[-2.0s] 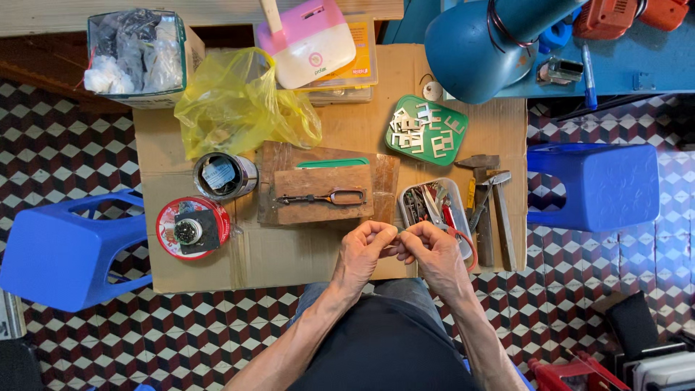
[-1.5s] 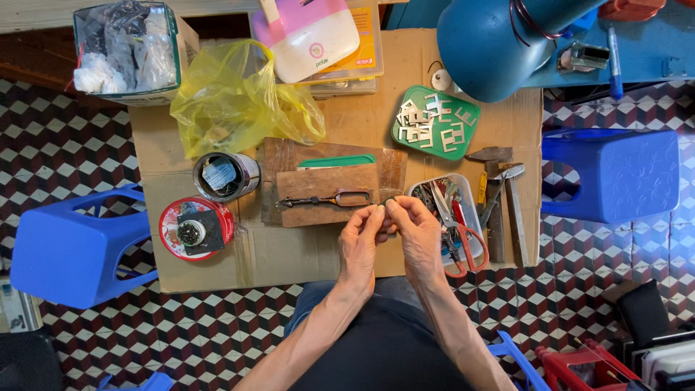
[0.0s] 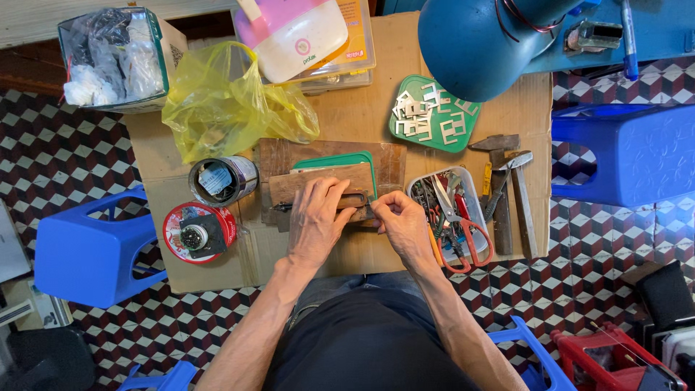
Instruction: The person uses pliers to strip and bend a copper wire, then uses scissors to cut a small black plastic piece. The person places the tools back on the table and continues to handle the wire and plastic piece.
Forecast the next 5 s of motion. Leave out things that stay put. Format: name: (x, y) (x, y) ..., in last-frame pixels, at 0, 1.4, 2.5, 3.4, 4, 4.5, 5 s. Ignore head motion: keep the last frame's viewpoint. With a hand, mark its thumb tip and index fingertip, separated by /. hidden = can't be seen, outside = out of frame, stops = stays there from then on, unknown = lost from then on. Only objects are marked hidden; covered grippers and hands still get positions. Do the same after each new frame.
copper wire coil with black lead: (339, 202) (394, 188) (397, 194) (402, 203) (405, 206) stops
small dark plastic piece: (369, 205) (426, 165) (417, 177) (417, 188) stops
left hand: (352, 213)/(345, 180) (403, 189)/(397, 167) (402, 184)/(404, 175) (406, 196)/(412, 186) (407, 202)/(412, 193) (407, 197)/(410, 193) (406, 199)/(406, 193)
right hand: (374, 204)/(375, 210) (437, 170)/(430, 169) (426, 180)/(424, 184) (429, 192)/(422, 193) (432, 199)/(423, 203) (435, 192)/(424, 196) (429, 194)/(422, 198)

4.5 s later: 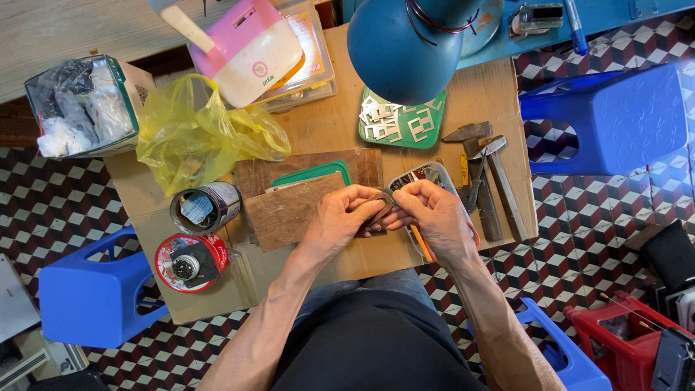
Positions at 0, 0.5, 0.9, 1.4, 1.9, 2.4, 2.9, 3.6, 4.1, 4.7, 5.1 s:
right hand: (403, 194)/(395, 199) (398, 197)/(393, 201) (398, 199)/(392, 191) (400, 204)/(391, 194) (407, 195)/(399, 195) (404, 197)/(401, 196) (404, 199)/(398, 192) (409, 201)/(401, 196) (405, 200)/(398, 207) (403, 198)/(395, 200) (392, 205)/(398, 186)

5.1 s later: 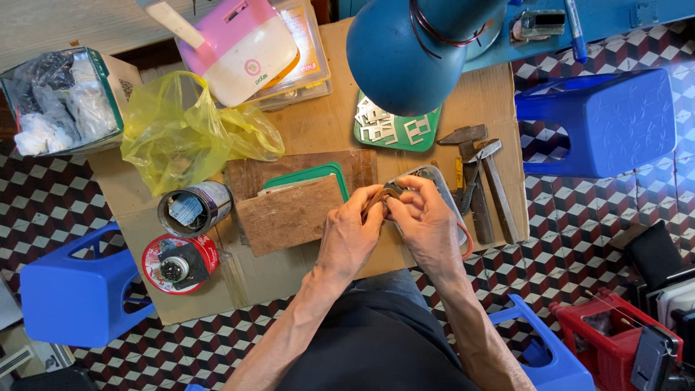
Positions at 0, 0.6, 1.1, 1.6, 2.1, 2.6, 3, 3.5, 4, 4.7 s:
copper wire coil with black lead: (382, 197) (381, 197) (356, 190) (350, 187) (366, 193) (366, 189) (365, 188) (366, 198) (367, 192) (369, 190)
small dark plastic piece: (393, 189) (392, 189) (379, 190) (379, 191) (375, 174) (375, 174) (373, 175) (377, 177) stops
left hand: (378, 202)/(380, 189) (379, 205)/(382, 191) (360, 207)/(366, 182) (358, 206)/(367, 182) (366, 186)/(361, 159) (363, 183)/(362, 164) (365, 184)/(362, 160) (366, 185)/(369, 168) (366, 184)/(365, 168) (367, 188)/(360, 170)
right hand: (392, 203)/(398, 183) (390, 198)/(395, 184) (402, 194)/(388, 188) (395, 187)/(384, 183) (390, 174)/(385, 172) (388, 174)/(385, 174) (390, 176)/(383, 174) (395, 172)/(385, 180) (389, 174)/(382, 177) (394, 180)/(389, 180)

